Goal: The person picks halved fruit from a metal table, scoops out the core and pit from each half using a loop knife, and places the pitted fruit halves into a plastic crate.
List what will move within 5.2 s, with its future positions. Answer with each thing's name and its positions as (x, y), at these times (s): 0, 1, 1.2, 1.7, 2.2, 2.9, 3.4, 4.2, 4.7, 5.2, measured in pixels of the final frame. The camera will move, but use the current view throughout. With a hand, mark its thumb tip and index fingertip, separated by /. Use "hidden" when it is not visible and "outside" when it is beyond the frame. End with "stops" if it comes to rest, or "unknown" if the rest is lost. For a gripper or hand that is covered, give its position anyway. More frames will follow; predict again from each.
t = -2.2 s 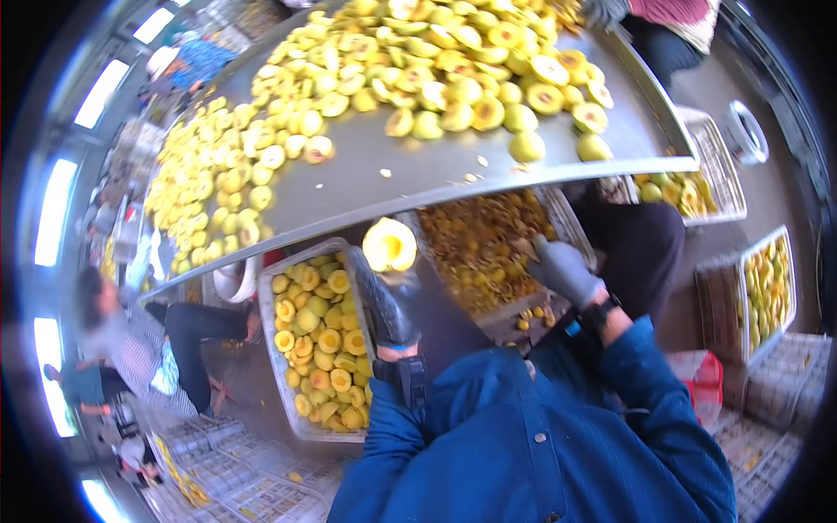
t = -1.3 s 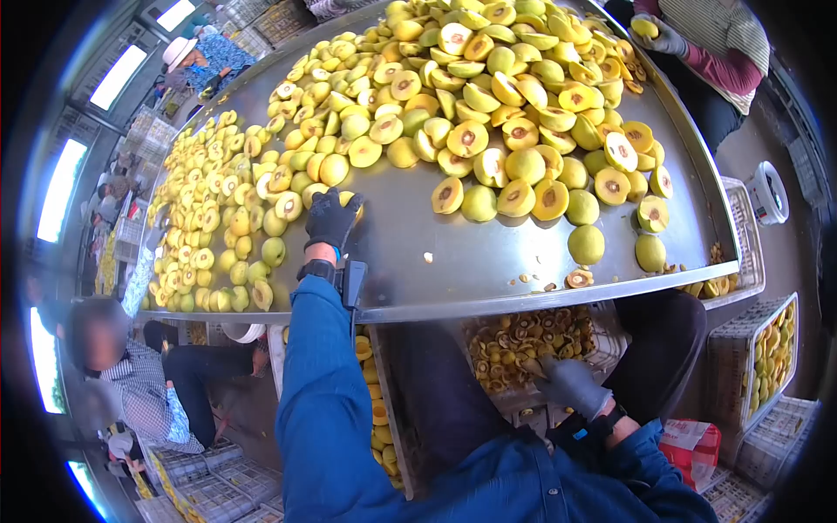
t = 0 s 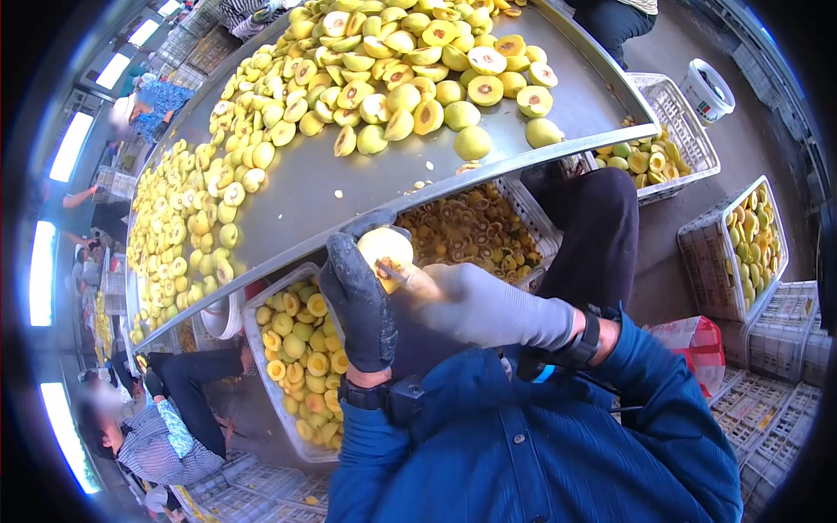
loop knife with wooden handle: (416, 281) (455, 261) (444, 264) (455, 222) (442, 257) (441, 272) (450, 279) (452, 258) (429, 272) (450, 266)
blemished yellow peach half: (385, 255) (386, 235) (404, 240) (400, 252) (412, 272) (410, 289) (419, 293) (389, 285) (380, 298) (416, 339)
left hand: (334, 240)/(379, 224) (348, 225)/(371, 201) (396, 240)/(391, 216) (405, 272)/(376, 241) (398, 284)/(387, 252) (385, 299)/(390, 263) (395, 301)/(401, 264) (401, 305)/(360, 272) (398, 314)/(362, 285) (422, 362)/(400, 321)
right hand: (414, 312)/(420, 300) (468, 275)/(467, 260) (445, 283)/(439, 249) (439, 254)/(450, 235) (467, 271)/(471, 256) (463, 285)/(468, 266) (470, 299)/(477, 274) (472, 277)/(479, 261) (453, 265)/(462, 259) (440, 289)/(443, 285)

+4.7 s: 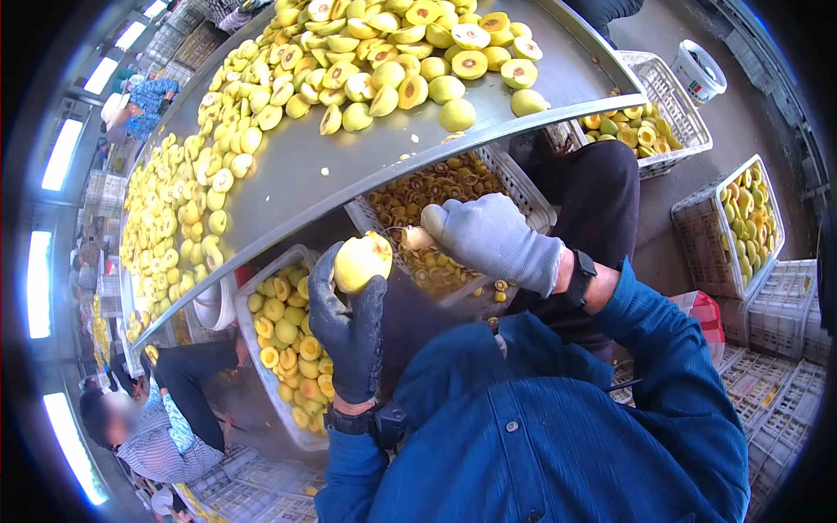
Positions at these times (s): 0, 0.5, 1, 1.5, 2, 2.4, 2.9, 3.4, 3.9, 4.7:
loop knife with wooden handle: (413, 238) (434, 231) (472, 248) (471, 248) (465, 250) (466, 247) (432, 161) (414, 231) (418, 251) (433, 279)
blemished yellow peach half: (362, 261) (404, 305) (279, 318) (285, 309) hidden hidden hidden hidden hidden hidden
yellow peach half: (331, 120) (331, 120) (331, 120) (331, 120) (331, 120) (331, 120) (346, 151) (377, 220) (391, 233) (417, 250)
left hand: (381, 279)/(344, 250) (408, 330)/(385, 289) (294, 327)/(272, 315) (279, 315)/(261, 309) (293, 285)/(274, 279) (278, 154)/(268, 143) (345, 145)/(335, 134) (323, 218)/(353, 181) (335, 229)/(367, 186) (374, 237)/(424, 215)
right hand: (438, 230)/(447, 223) (426, 254)/(428, 251) (470, 265)/(474, 258) (466, 261)/(475, 260) (459, 261)/(473, 255) (458, 255)/(470, 251) (417, 179)/(425, 159) (412, 248)/(436, 238) (423, 264)/(443, 258) (440, 313)/(434, 306)

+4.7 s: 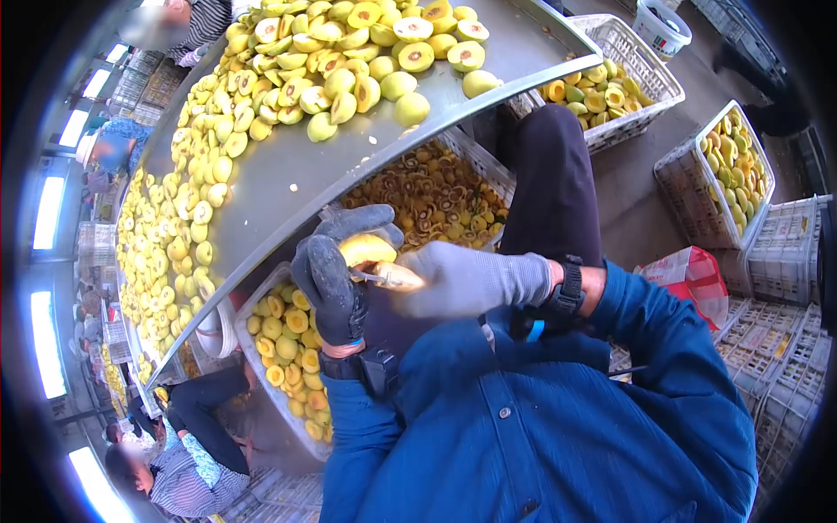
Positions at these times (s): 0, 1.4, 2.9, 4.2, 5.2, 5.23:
loop knife with wooden handle: (395, 276) (376, 261) (442, 257) (417, 252) (356, 236) (357, 235)
yellow peach half: (366, 251) (331, 237) hidden hidden hidden hidden
yellow peach half: (237, 144) (237, 144) hidden (242, 154) (333, 237) (334, 237)
left hand: (316, 246)/(371, 215) (286, 226)/(309, 198) (346, 385)/(323, 386) (258, 152)/(248, 143) (280, 233)/(296, 201) (283, 231)/(298, 200)
right hand: (405, 309)/(401, 303) (394, 254)/(387, 240) (445, 273)/(451, 261) (416, 261)/(426, 252) (363, 250)/(389, 239) (365, 250)/(392, 239)

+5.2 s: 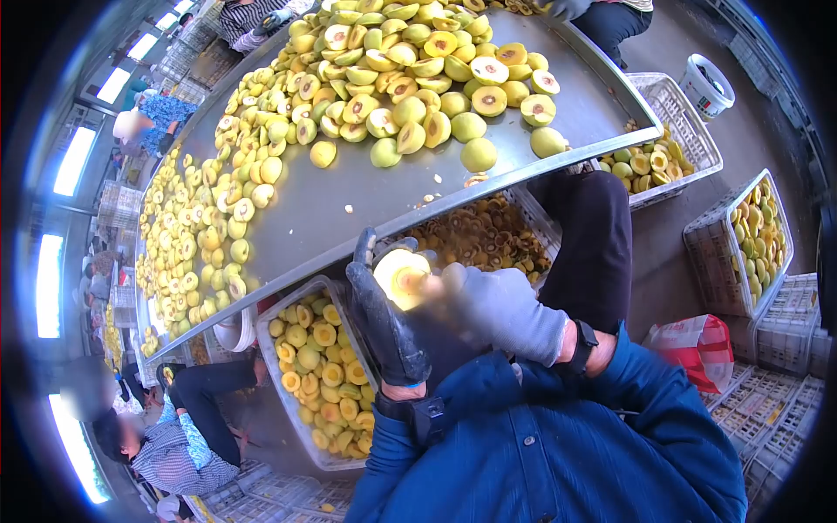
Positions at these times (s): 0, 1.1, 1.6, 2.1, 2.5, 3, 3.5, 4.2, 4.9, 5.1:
loop knife with wooden handle: (429, 284) (445, 283) (459, 316) (475, 317) (495, 290) (468, 266) (406, 285) (443, 293) (455, 306) (454, 303)
yellow peach half: (402, 278) (382, 282) (325, 429) hidden hidden hidden hidden hidden hidden hidden
yellow peach half: (323, 153) (323, 153) (323, 153) (323, 153) (328, 153) (347, 202) (391, 274) (415, 282) (438, 280) (426, 275)
left hand: (363, 273)/(372, 237) (339, 276)/(380, 241) (323, 427)/(317, 419) (319, 399)/(304, 394) (334, 161)/(316, 140) (320, 192)/(332, 180) (340, 272)/(377, 248) (393, 249)/(422, 255) (435, 267)/(457, 265) (392, 257)/(439, 259)
right hand: (436, 300)/(461, 293) (457, 301)/(458, 286) (461, 333)/(466, 325) (476, 334)/(486, 319) (490, 303)/(498, 293) (464, 281)/(471, 267) (412, 297)/(435, 292) (460, 309)/(474, 296) (464, 332)/(459, 320) (465, 329)/(459, 315)

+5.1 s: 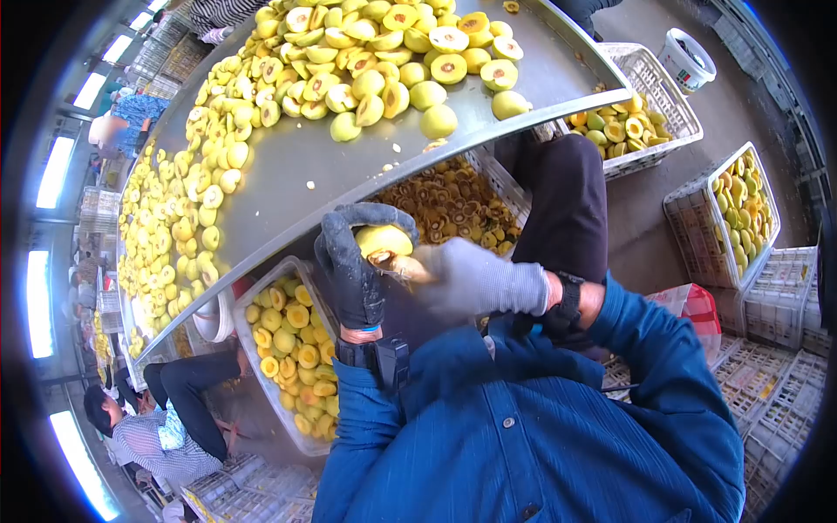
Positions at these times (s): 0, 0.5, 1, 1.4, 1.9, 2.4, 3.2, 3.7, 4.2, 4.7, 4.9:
loop knife with wooden handle: (408, 268) (394, 262) (387, 252) (445, 214) (467, 225) (459, 263) (452, 247) (408, 216) (382, 248) (389, 260) (405, 281)
yellow peach half: (383, 243) (365, 237) (357, 228) (347, 252) (322, 374) hidden hidden hidden hidden hidden hidden
yellow-green peach half: (345, 127) (345, 127) (345, 127) (345, 127) (345, 127) (345, 127) (346, 126) (333, 185) (350, 237) (361, 236) (372, 255)
left hand: (333, 220)/(387, 221) (331, 216)/(367, 208) (320, 213)/(352, 190) (346, 244)/(338, 233) (311, 380)/(299, 376) (302, 396)/(290, 392) (356, 135)/(332, 109) (299, 178)/(329, 159) (293, 239)/(338, 201) (323, 232)/(348, 204) (330, 247)/(372, 218)
right hand: (420, 295)/(414, 282) (410, 292)/(405, 285) (402, 278)/(406, 272) (456, 221)/(461, 217) (468, 239)/(468, 227) (457, 277)/(467, 263) (458, 256)/(467, 252) (414, 235)/(422, 221) (386, 264)/(407, 256) (392, 296)/(394, 280) (415, 316)/(415, 312)

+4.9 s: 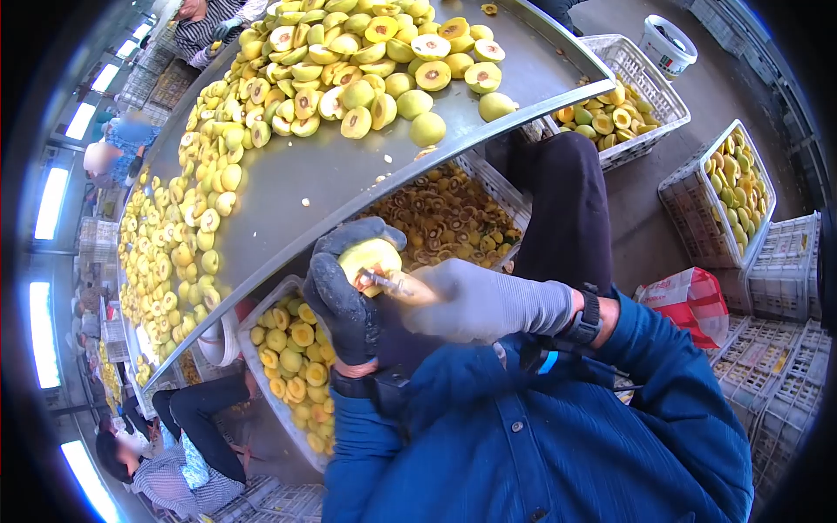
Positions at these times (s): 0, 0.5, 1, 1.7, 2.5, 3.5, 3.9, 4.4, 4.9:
loop knife with wooden handle: (405, 288) (409, 279) (404, 278) (422, 224) (464, 240) (471, 264) (470, 258) (461, 265) (461, 262)
yellow-green peach half: (370, 264) (371, 258) (372, 251) (342, 228) (297, 363) hidden hidden hidden hidden
yellow peach half: (356, 123) (356, 123) (356, 123) (356, 123) (356, 123) (356, 123) (365, 129) (471, 111) (477, 101)
yellow-green peach half: (426, 129) (426, 129) (426, 129) (426, 129) (426, 129) (426, 129) (426, 129) (486, 122) (476, 119)
left hand: (326, 257)/(367, 226) (294, 248)/(379, 211) (313, 222)/(372, 212) (303, 225)/(330, 199) (295, 366)/(282, 359) (321, 140)/(305, 128) (375, 137)/(356, 113) (475, 114)/(468, 85) (407, 112)/(403, 91)
right hand: (418, 322)/(418, 318) (426, 309)/(418, 291) (422, 309)/(421, 297) (439, 235)/(434, 225) (468, 256)/(477, 241) (472, 277)/(481, 268) (476, 267)/(482, 258) (473, 274)/(477, 263) (469, 274)/(475, 263)

